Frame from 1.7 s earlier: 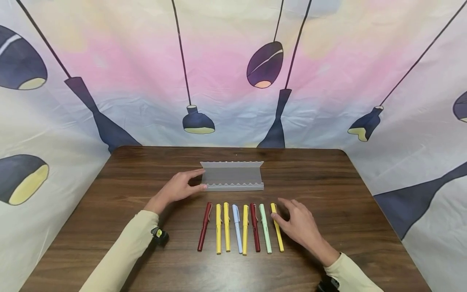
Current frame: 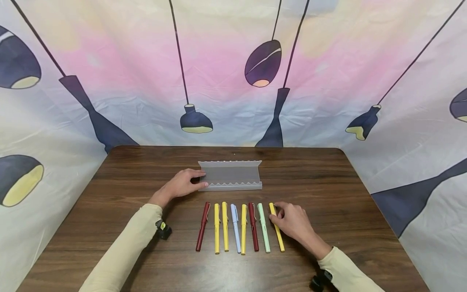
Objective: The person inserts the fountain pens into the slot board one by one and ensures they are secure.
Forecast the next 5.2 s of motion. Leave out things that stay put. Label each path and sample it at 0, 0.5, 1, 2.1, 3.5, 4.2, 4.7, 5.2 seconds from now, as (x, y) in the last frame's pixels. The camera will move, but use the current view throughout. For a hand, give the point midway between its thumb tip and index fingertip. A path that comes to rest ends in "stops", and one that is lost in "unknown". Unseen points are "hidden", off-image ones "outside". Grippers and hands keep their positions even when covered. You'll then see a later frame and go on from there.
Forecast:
yellow fountain pen: (277, 227) (281, 221) (284, 212) (281, 191) (265, 164) (259, 165) (258, 168) (258, 169)
right hand: (267, 212) (271, 205) (273, 197) (272, 178) (258, 154) (255, 157) stops

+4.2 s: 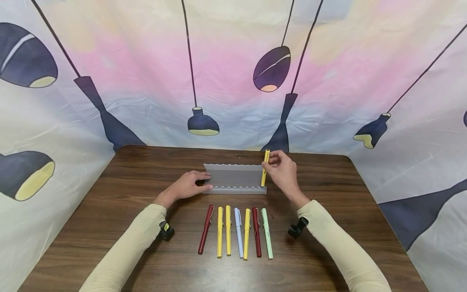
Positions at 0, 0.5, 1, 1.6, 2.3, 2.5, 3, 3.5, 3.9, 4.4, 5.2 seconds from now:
right hand: (260, 161) (258, 164) (257, 162) (257, 161) (262, 163) (264, 169) (264, 190) (258, 210) (256, 213) (255, 214) (259, 213)

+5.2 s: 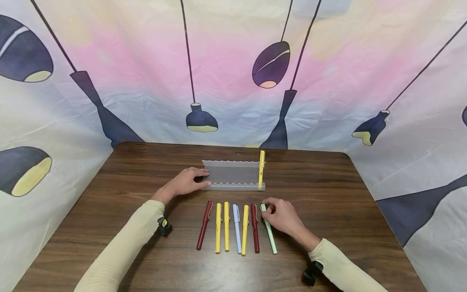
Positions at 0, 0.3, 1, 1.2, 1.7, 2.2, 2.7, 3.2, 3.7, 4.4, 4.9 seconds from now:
mint green fountain pen: (269, 229) (271, 226) (270, 215) (270, 208) (265, 193) (262, 180) (261, 170) (258, 165) (256, 167) stops
right hand: (258, 210) (259, 207) (260, 195) (260, 189) (259, 174) (258, 164) (255, 154) (254, 151) (253, 154) stops

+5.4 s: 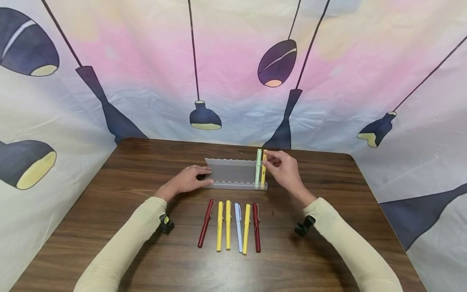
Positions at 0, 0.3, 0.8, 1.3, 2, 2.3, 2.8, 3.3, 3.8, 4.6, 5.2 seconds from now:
dark red fountain pen: (257, 227) (257, 227) (257, 227) (257, 227) (257, 227) (257, 227) (258, 227) (260, 226) (262, 225) (263, 207) (260, 187)
right hand: (258, 158) (260, 166) (258, 189) (253, 205) (249, 208) (247, 209) (248, 210) (251, 208) (253, 206) (255, 189) (254, 172)

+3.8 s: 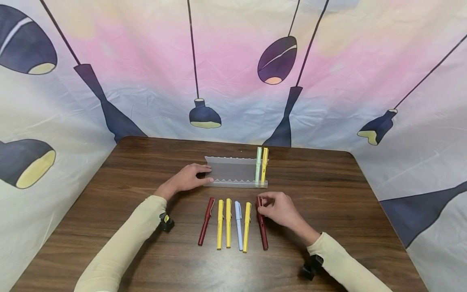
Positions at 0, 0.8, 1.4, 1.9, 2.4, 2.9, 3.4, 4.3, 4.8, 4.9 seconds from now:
dark red fountain pen: (262, 223) (263, 206) (260, 186) (256, 174) (253, 167) stops
right hand: (253, 205) (255, 187) (254, 170) (250, 159) (248, 153) (248, 147) (245, 149) (244, 155) (247, 153) (248, 153)

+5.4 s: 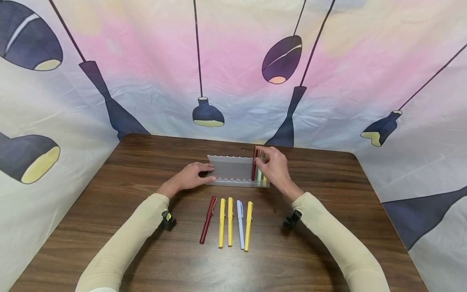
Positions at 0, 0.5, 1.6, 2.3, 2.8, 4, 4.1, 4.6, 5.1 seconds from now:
yellow fountain pen: (248, 226) (248, 226) (248, 226) (249, 226) (249, 225) (259, 209) (259, 207) (260, 197) (257, 185)
right hand: (250, 153) (256, 164) (246, 203) (242, 207) (241, 207) (250, 189) (251, 187) (251, 178) (249, 167)

